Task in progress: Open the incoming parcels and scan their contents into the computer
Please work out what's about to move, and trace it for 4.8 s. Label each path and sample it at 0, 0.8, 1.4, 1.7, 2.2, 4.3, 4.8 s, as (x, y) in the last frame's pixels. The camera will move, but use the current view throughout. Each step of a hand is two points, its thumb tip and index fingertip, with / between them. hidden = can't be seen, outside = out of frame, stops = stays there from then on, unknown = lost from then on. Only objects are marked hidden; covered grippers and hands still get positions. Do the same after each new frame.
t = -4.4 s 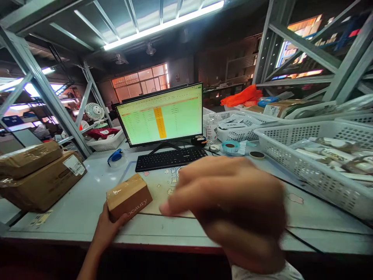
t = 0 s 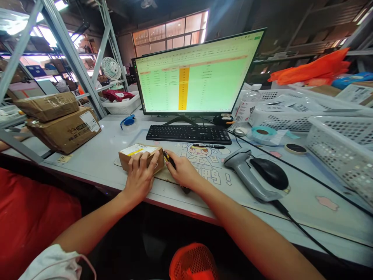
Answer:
small brown cardboard box: (140, 158) (140, 156) (156, 166) (154, 169) (153, 167) hidden hidden
black and yellow utility knife: (172, 163) (179, 161) (161, 148) (148, 148) (155, 152) hidden (118, 144)
left hand: (149, 172)/(157, 153) (146, 166)/(132, 146) (144, 177)/(140, 150) stops
right hand: (167, 163)/(163, 151) (172, 162)/(165, 153) (154, 149)/(157, 148) (143, 150)/(148, 151) (149, 153)/(154, 153) unknown

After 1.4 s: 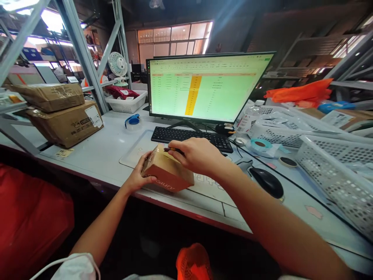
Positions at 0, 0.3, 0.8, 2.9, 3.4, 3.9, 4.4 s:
small brown cardboard box: (168, 169) (166, 171) (164, 170) hidden hidden (154, 160) (154, 159)
black and yellow utility knife: (176, 152) (166, 151) (174, 155) hidden (190, 177) stops
right hand: (171, 152)/(172, 151) (161, 152)/(164, 153) (166, 156)/(169, 156) unknown

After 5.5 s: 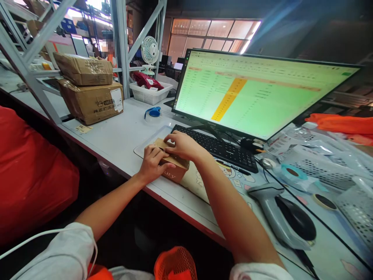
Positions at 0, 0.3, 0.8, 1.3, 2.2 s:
left hand: (175, 164)/(168, 157) (175, 164)/(168, 158) (175, 163)/(169, 157) (171, 156)/(172, 153) (156, 142)/(162, 149)
right hand: (166, 149)/(165, 143) (168, 147)/(169, 148) (173, 135)/(177, 137) (170, 136)/(172, 144) (208, 160)/(188, 156)

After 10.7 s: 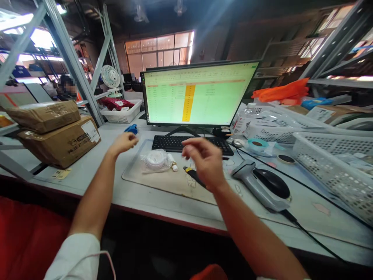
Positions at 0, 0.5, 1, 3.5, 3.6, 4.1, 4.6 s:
grey barcode scanner: (256, 184) (256, 184) (256, 184) (256, 184) (256, 184) (248, 177) (191, 184)
clear plastic bag: (155, 162) (154, 161) (152, 163) outside hidden hidden hidden
round white container: (156, 159) (157, 158) (153, 161) (155, 171) (156, 174) (153, 166) (153, 170)
left hand: (139, 142)/(136, 144) (143, 162)/(138, 166) (154, 160)/(150, 163) (158, 168)/(162, 162) (159, 172)/(165, 166) (156, 162)/(160, 159) (154, 165)/(160, 162)

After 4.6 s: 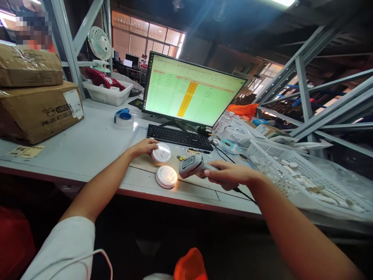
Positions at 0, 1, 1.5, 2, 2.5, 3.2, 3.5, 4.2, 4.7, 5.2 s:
grey barcode scanner: (197, 166) (179, 145) (173, 135) (180, 138) (206, 154) (205, 143) (201, 150) (201, 151) (218, 166) (218, 166)
round white container: (161, 153) (146, 141) (134, 146) (134, 146) (134, 146) (134, 146) (134, 146) (134, 146) (134, 146) (144, 149)
small bottle with white cap: (154, 146) (154, 146) (160, 147) (164, 147) (160, 145) (158, 140) (157, 140) (157, 141) (156, 143) (152, 144)
left hand: (159, 149)/(163, 147) (142, 134)/(145, 134) (160, 155)/(162, 155) (157, 155)/(161, 159) (156, 143)/(161, 140) (157, 147)/(157, 136) (157, 147)/(157, 138) (157, 146)/(157, 138) (158, 148)/(155, 143) (147, 153)/(139, 142)
right hand: (203, 172)/(204, 177) (180, 153)/(187, 158) (171, 141)/(180, 145) (177, 144)/(187, 148) (204, 158)/(208, 161) (195, 143)/(196, 137) (193, 146)/(196, 145) (192, 147)/(195, 145) (171, 167)/(168, 155) (162, 172)/(169, 152)

